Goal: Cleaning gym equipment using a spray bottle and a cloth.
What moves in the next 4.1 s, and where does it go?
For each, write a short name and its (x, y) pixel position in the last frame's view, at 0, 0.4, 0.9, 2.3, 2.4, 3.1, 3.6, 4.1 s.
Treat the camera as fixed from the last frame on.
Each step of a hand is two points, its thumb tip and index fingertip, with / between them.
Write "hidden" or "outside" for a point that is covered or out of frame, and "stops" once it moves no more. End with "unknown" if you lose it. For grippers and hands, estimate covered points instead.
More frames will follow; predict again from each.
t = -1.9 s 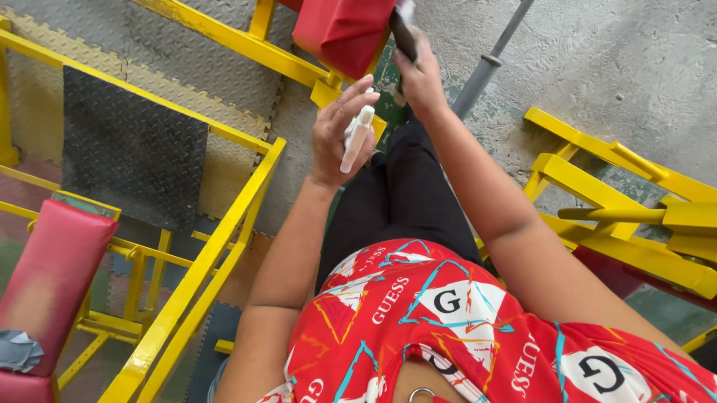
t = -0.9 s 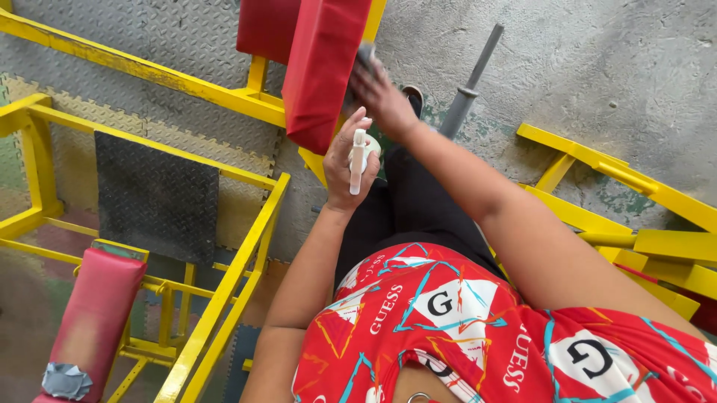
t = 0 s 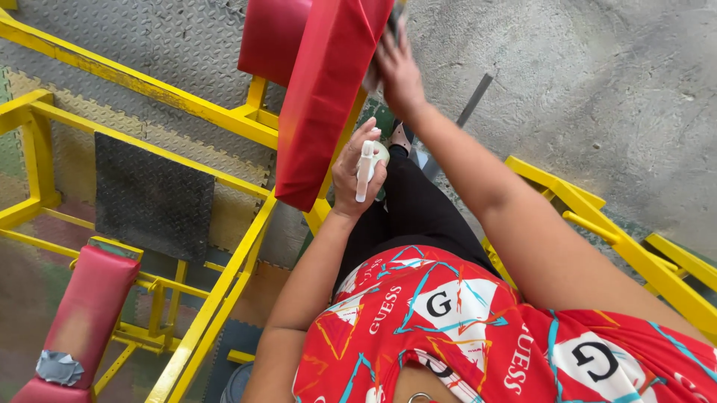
white spray bottle: (370, 165) (384, 154) (387, 145) (380, 144) (380, 144) (373, 154) (357, 173) (350, 208)
grey-green cleaning cloth: (387, 39) (397, 21) (403, 93) (385, 74) (400, 38) (408, 26) (403, 25) (379, 93)
left hand: (380, 162)/(375, 133) (395, 149)/(390, 119) (402, 141)/(393, 110) (392, 138)/(381, 113) (391, 136)/(378, 111) (385, 144)/(369, 125) (367, 164)/(355, 143) (355, 199)/(353, 180)
right hand: (388, 74)/(369, 41) (405, 47)/(387, 8) (414, 106)/(405, 84) (383, 49)/(365, 53) (403, 2)/(382, 5) (401, 28)/(383, 28) (388, 43)/(393, 24) (371, 105)/(364, 102)

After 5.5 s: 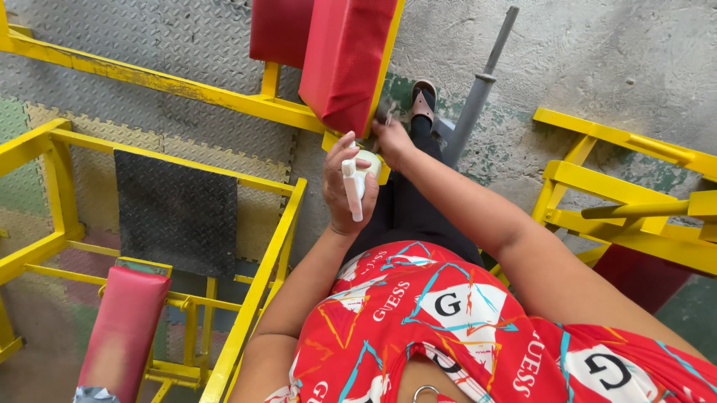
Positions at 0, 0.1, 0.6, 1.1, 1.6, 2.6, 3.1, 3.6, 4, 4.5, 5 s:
white spray bottle: (357, 180) (352, 179) (327, 185) (328, 187) (359, 124) outside outside outside outside outside outside
grey-green cleaning cloth: (384, 114) (383, 120) (403, 99) (343, 63) (348, 48) outside outside outside outside outside outside
left hand: (369, 172)/(354, 151) (365, 172)/(348, 152) (341, 173)/(318, 151) (345, 172)/(323, 150) (374, 112)/(351, 81) outside outside outside outside outside outside
right hand: (376, 113)/(369, 104) (373, 117)/(363, 113) (412, 101)/(400, 86) (336, 98)/(331, 66) (350, 81)/(344, 22) outside outside outside outside outside outside

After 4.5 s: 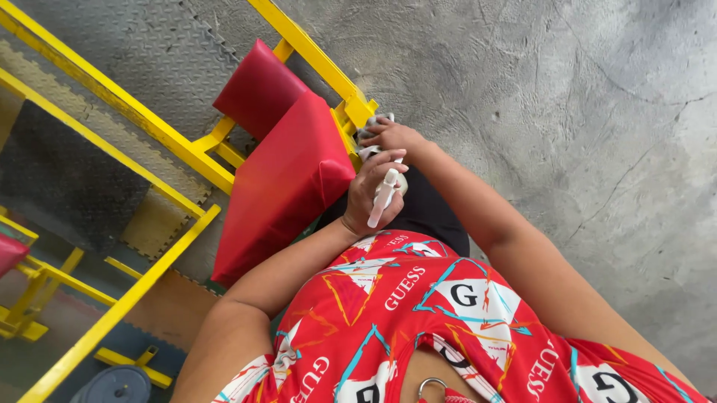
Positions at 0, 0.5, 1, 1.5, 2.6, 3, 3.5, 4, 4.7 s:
white spray bottle: (387, 195) (393, 192) (414, 205) (414, 218) (375, 223) (364, 219) (378, 202) (377, 188) (401, 179)
grey-green cleaning cloth: (374, 130) (373, 136) (385, 131) (399, 138) (370, 139) (380, 151) (370, 148) (373, 133) (356, 112)
left hand: (398, 193)/(402, 171) (400, 183)/(391, 164) (418, 192)/(409, 195) (412, 206)/(398, 203) (374, 212)/(361, 205) (363, 209)/(350, 200) (385, 198)/(371, 185) (378, 181)/(362, 168) (401, 167)/(379, 162)
right hand: (379, 165)/(361, 153) (386, 165)/(370, 155) (383, 141)/(373, 134) (383, 123)/(379, 134) (380, 171)/(370, 158) (398, 175)/(389, 167) (381, 154)/(362, 145) (384, 148)/(364, 135) (376, 128)/(349, 120)

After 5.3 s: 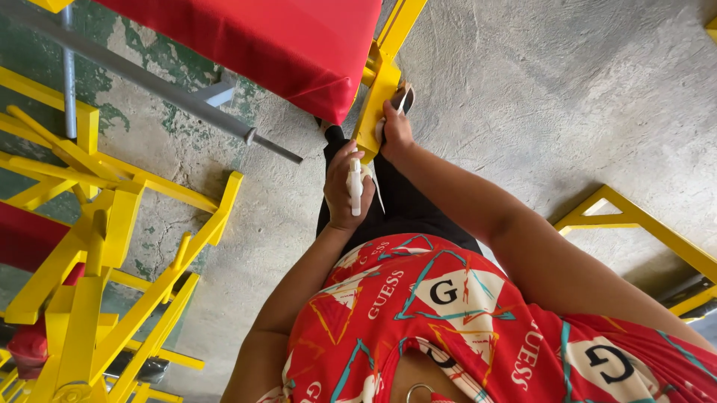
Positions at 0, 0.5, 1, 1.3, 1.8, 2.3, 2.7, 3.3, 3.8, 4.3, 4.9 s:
white spray bottle: (357, 185) (340, 192) (306, 203) (314, 205) (302, 196) (292, 196) (313, 194) (350, 212) (380, 199) (361, 190) (292, 179)
grey-green cleaning cloth: (394, 109) (395, 124) (389, 129) (358, 168) (370, 121) (375, 114) (376, 102) (372, 123) (377, 119) (374, 127) (299, 116)
left hand: (363, 175)/(358, 155) (349, 181)/(346, 160) (317, 194)/(320, 179) (321, 197)/(329, 186) (310, 188)/(318, 176) (300, 186)/(306, 173) (321, 191)/(329, 174) (361, 205)/(367, 185) (396, 197)/(394, 170) (372, 182)/(361, 159) (304, 171)/(276, 146)
right hand: (387, 104)/(379, 106) (395, 108)/(371, 108) (391, 115)/(376, 104) (378, 150)/(364, 142) (353, 133)/(363, 112) (350, 137)/(355, 120) (352, 124)/(355, 112) (370, 142)/(373, 109) (375, 147)/(370, 108) (386, 149)/(371, 121) (323, 149)/(303, 122)

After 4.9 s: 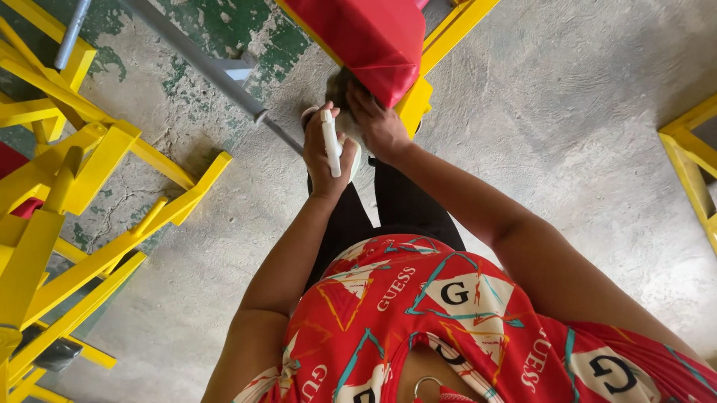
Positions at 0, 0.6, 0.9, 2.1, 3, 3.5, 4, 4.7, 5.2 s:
white spray bottle: (335, 144) (292, 135) (269, 125) (216, 41) outside outside outside (158, 36) (218, 113)
grey-green cleaning cloth: (346, 94) (328, 64) (352, 86) (298, 34) outside outside outside outside (180, 27)
left hand: (348, 140)/(332, 108) (302, 134)/(299, 102) (276, 123)/(275, 95) (225, 34)/(216, 1) outside outside outside (171, 41)/outside (222, 112)/(212, 83)
right hand: (358, 131)/(348, 100) (335, 95)/(334, 59) (338, 108)/(356, 77) (300, 61)/(303, 21) outside outside outside outside (183, 22)/(181, 9)

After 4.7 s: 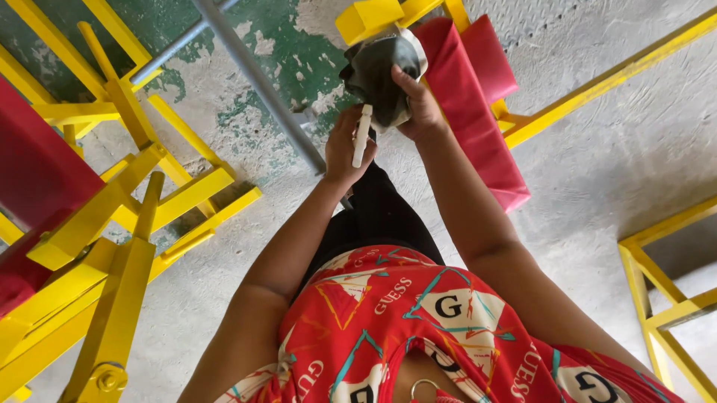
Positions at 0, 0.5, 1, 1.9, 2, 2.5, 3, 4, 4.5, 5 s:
white spray bottle: (362, 135) (385, 200) (391, 224) (443, 300) (439, 304) (379, 371) outside outside outside outside
grey-green cleaning cloth: (382, 74) (403, 144) (413, 173) (458, 259) (449, 266) (378, 338) outside outside outside outside
left hand: (368, 141)/(363, 107) (388, 200)/(391, 178) (392, 225)/(401, 207) (447, 300)/(445, 280) (443, 306)/(440, 286) (390, 364)/(368, 360) outside outside outside outside
right hand: (395, 70)/(376, 65) (421, 148)/(399, 128) (416, 200)/(413, 169) (472, 280)/(449, 248) (466, 286)/(441, 255) (399, 341)/(368, 327) outside outside outside outside

